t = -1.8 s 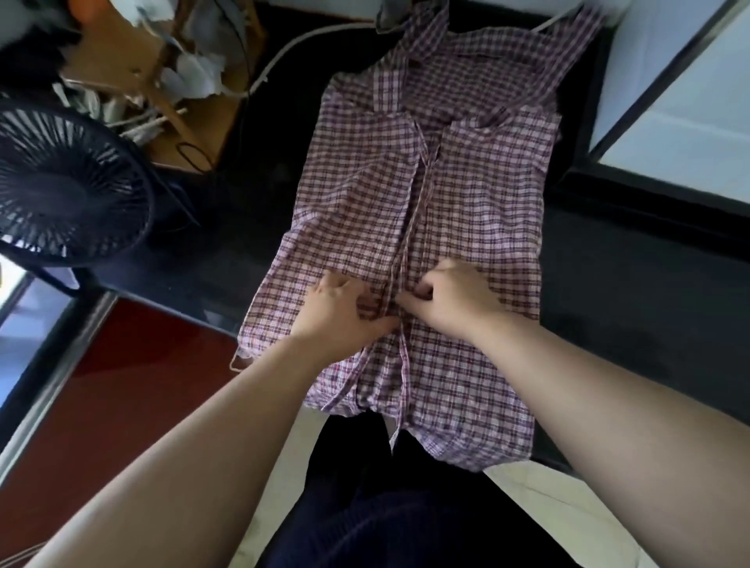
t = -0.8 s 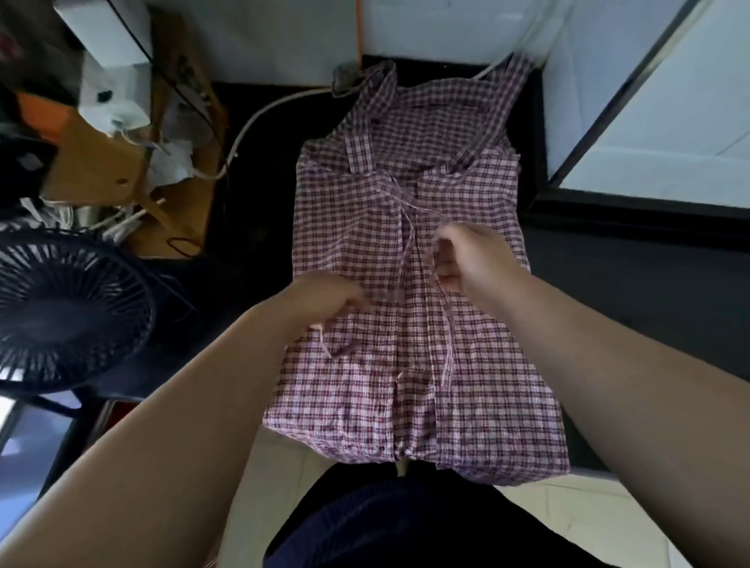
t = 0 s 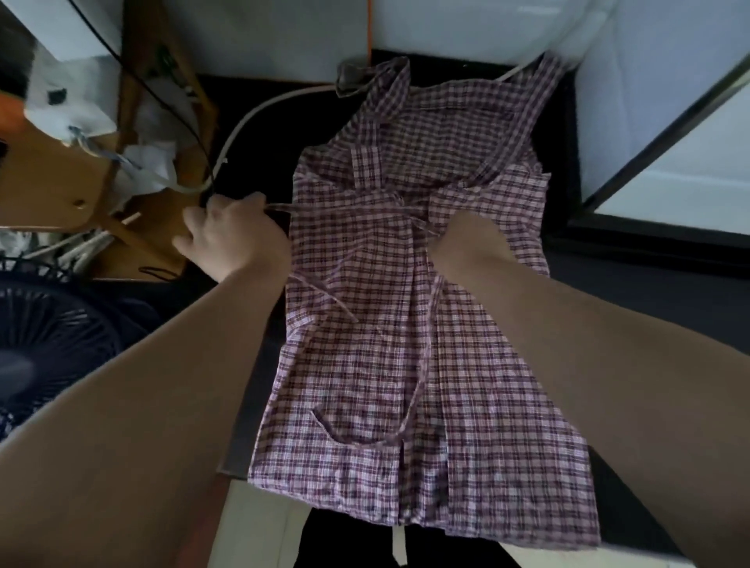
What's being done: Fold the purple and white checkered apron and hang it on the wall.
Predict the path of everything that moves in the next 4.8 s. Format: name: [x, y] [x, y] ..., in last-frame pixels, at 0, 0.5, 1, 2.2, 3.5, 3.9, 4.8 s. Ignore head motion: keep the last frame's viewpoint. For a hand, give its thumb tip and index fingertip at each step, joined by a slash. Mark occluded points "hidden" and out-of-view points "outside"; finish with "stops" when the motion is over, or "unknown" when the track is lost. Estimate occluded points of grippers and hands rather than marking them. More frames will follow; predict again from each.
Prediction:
purple and white checkered apron: [420, 310] [427, 313] [429, 310] [424, 305] [395, 325] [396, 328] [394, 318]
left hand: [251, 216]/[256, 190] [277, 240]/[269, 178] [371, 345]/[357, 325] [389, 406]/[353, 335] [376, 459]/[350, 441] [385, 464]/[388, 453] [347, 408]/[339, 354]
right hand: [445, 243]/[446, 254] [538, 262]/[610, 191] [434, 331]/[458, 344] [401, 400]/[429, 338] [400, 448]/[433, 462] [418, 440]/[435, 465] [427, 399]/[438, 353]

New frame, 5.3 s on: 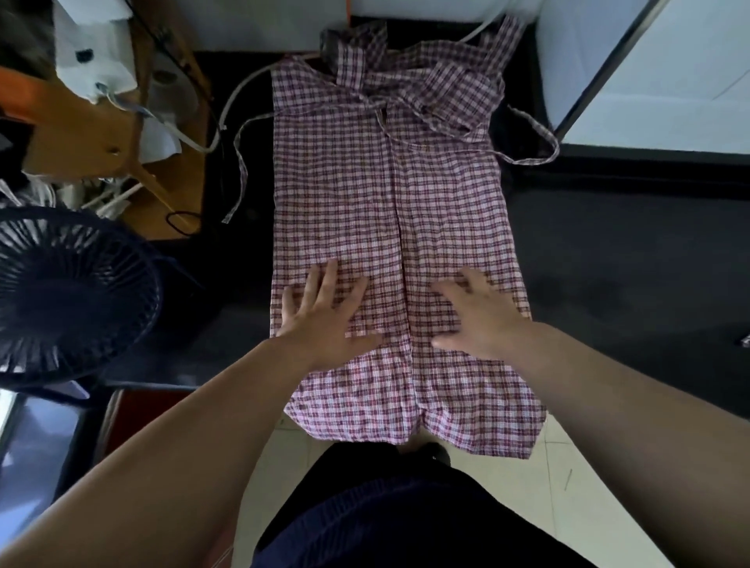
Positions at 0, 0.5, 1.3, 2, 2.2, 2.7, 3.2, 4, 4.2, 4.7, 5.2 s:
purple and white checkered apron: [401, 240] [403, 213] [408, 228] [403, 200] [402, 199] [408, 201] [402, 194] [409, 180] [408, 178] stops
left hand: [383, 336]/[364, 273] [383, 284]/[379, 251] [381, 395]/[384, 368] [347, 333]/[352, 311] [391, 359]/[401, 333] [427, 380]/[418, 326] [308, 332]/[298, 325] [346, 342]/[363, 308] [333, 308]/[333, 307] [294, 269]/[281, 278] [377, 323]/[358, 292]
right hand: [429, 341]/[431, 280] [432, 289]/[436, 277] [449, 381]/[450, 383] [440, 319]/[454, 321] [440, 323]/[464, 326] [500, 310]/[495, 295] [397, 338]/[410, 317] [437, 313]/[453, 322] [479, 314]/[483, 315] [508, 275]/[512, 283] [445, 315]/[448, 284]

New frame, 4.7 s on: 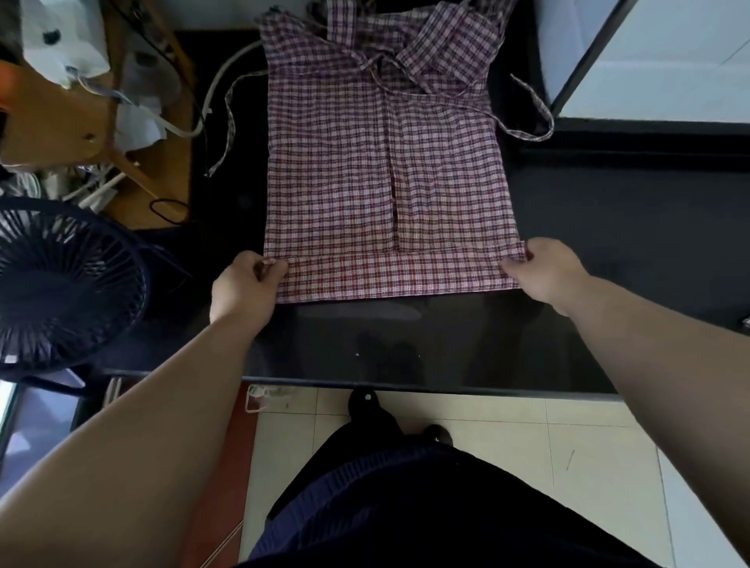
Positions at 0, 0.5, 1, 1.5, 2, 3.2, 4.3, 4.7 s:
purple and white checkered apron: [390, 152] [392, 154] [389, 155] [386, 164] [383, 162] [380, 180] [392, 184] [410, 224]
left hand: [281, 256]/[270, 265] [364, 309]/[347, 278] [310, 298]/[320, 268] [286, 260]/[279, 262] [331, 274]/[317, 253] [363, 334]/[340, 275] [365, 308]/[351, 239] [381, 373]/[362, 292]
right hand: [501, 257]/[505, 265] [435, 300]/[439, 268] [447, 264]/[464, 283] [480, 258]/[483, 257] [438, 273]/[434, 245] [419, 313]/[422, 264] [416, 314]/[431, 247] [451, 342]/[455, 293]

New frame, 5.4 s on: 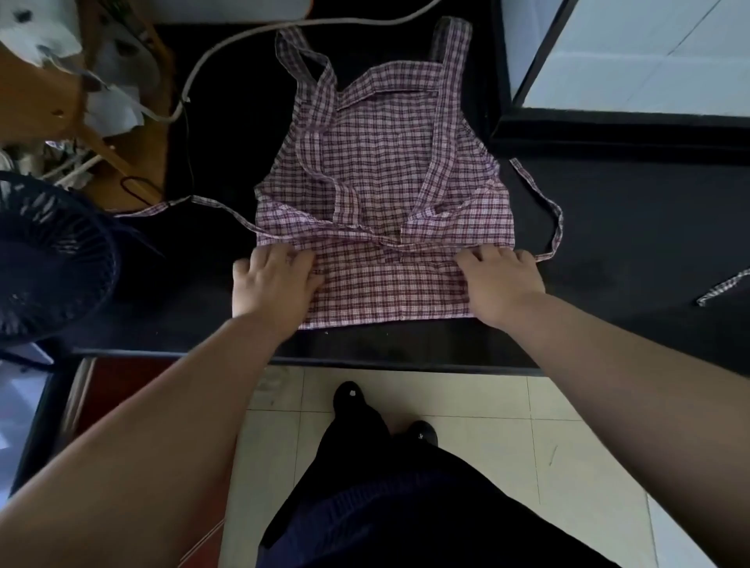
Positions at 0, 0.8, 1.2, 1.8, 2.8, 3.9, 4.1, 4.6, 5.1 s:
purple and white checkered apron: [387, 211] [387, 213] [386, 217] [387, 223] [381, 211] [382, 215] [382, 219] [380, 195] [378, 190]
left hand: [322, 273]/[309, 252] [314, 273]/[284, 246] [256, 236]/[220, 243] [334, 143]/[329, 133] [335, 136]/[332, 115] [294, 244]/[288, 224] [365, 327]/[346, 257] [306, 233]/[303, 215] [350, 292]/[323, 220]
right hand: [471, 285]/[458, 248] [499, 255]/[525, 223] [485, 214]/[499, 197] [415, 155]/[425, 160] [418, 163]/[430, 162] [462, 245]/[461, 218] [422, 328]/[422, 272] [454, 232]/[442, 202] [410, 267]/[425, 216]

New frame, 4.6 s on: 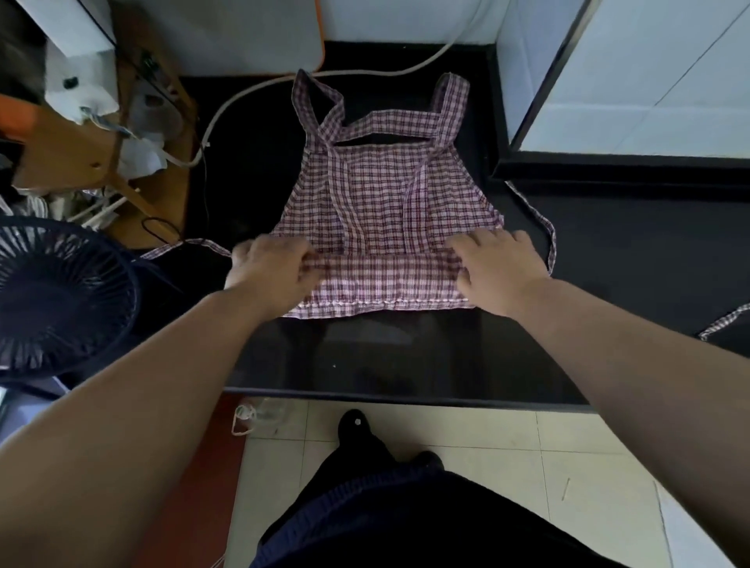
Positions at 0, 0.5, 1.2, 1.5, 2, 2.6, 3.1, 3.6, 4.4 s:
purple and white checkered apron: [387, 234] [384, 228] [402, 286] [402, 293] [394, 284] [398, 283] [393, 263] [390, 262] [428, 268]
left hand: [316, 270]/[313, 252] [357, 325]/[332, 256] [341, 329]/[371, 282] [383, 377]/[362, 298] [333, 282]/[316, 259] [382, 307]/[387, 268] [313, 282]/[283, 254] [330, 253]/[304, 265] [363, 274]/[372, 220]
right hand: [457, 269]/[446, 240] [415, 301]/[429, 252] [438, 320]/[432, 285] [428, 357]/[435, 289] [454, 284]/[448, 253] [430, 294]/[429, 273] [406, 277]/[405, 249] [371, 279]/[382, 264] [479, 261]/[536, 295]

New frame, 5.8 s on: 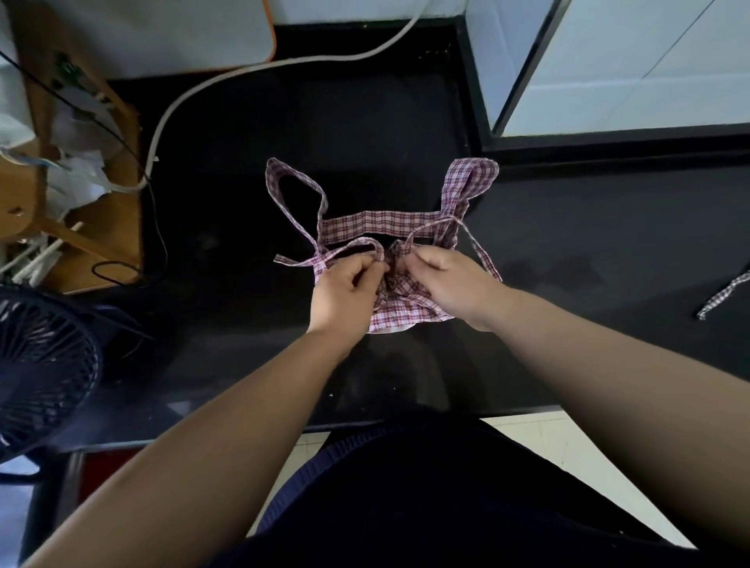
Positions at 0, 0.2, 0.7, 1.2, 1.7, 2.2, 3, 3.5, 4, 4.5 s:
purple and white checkered apron: [394, 281] [391, 284] [384, 288] [382, 289] [379, 283] [383, 283] [386, 286] [383, 284] stops
left hand: [379, 261]/[388, 270] [386, 262]/[399, 259] [377, 272]/[391, 270] [375, 271]/[382, 265] [379, 268]/[387, 255] [350, 256]/[359, 258] [301, 293]/[314, 277] [320, 271]/[283, 283] [293, 284]/[235, 280] [347, 313]/[352, 263]
right hand: [401, 253]/[394, 271] [393, 267]/[398, 287] [391, 265]/[394, 291] [366, 285]/[412, 289] [373, 257]/[374, 263] [428, 263]/[432, 274] [464, 274]/[461, 286] [455, 277]/[446, 258] [430, 304]/[425, 270] [410, 298]/[409, 258]

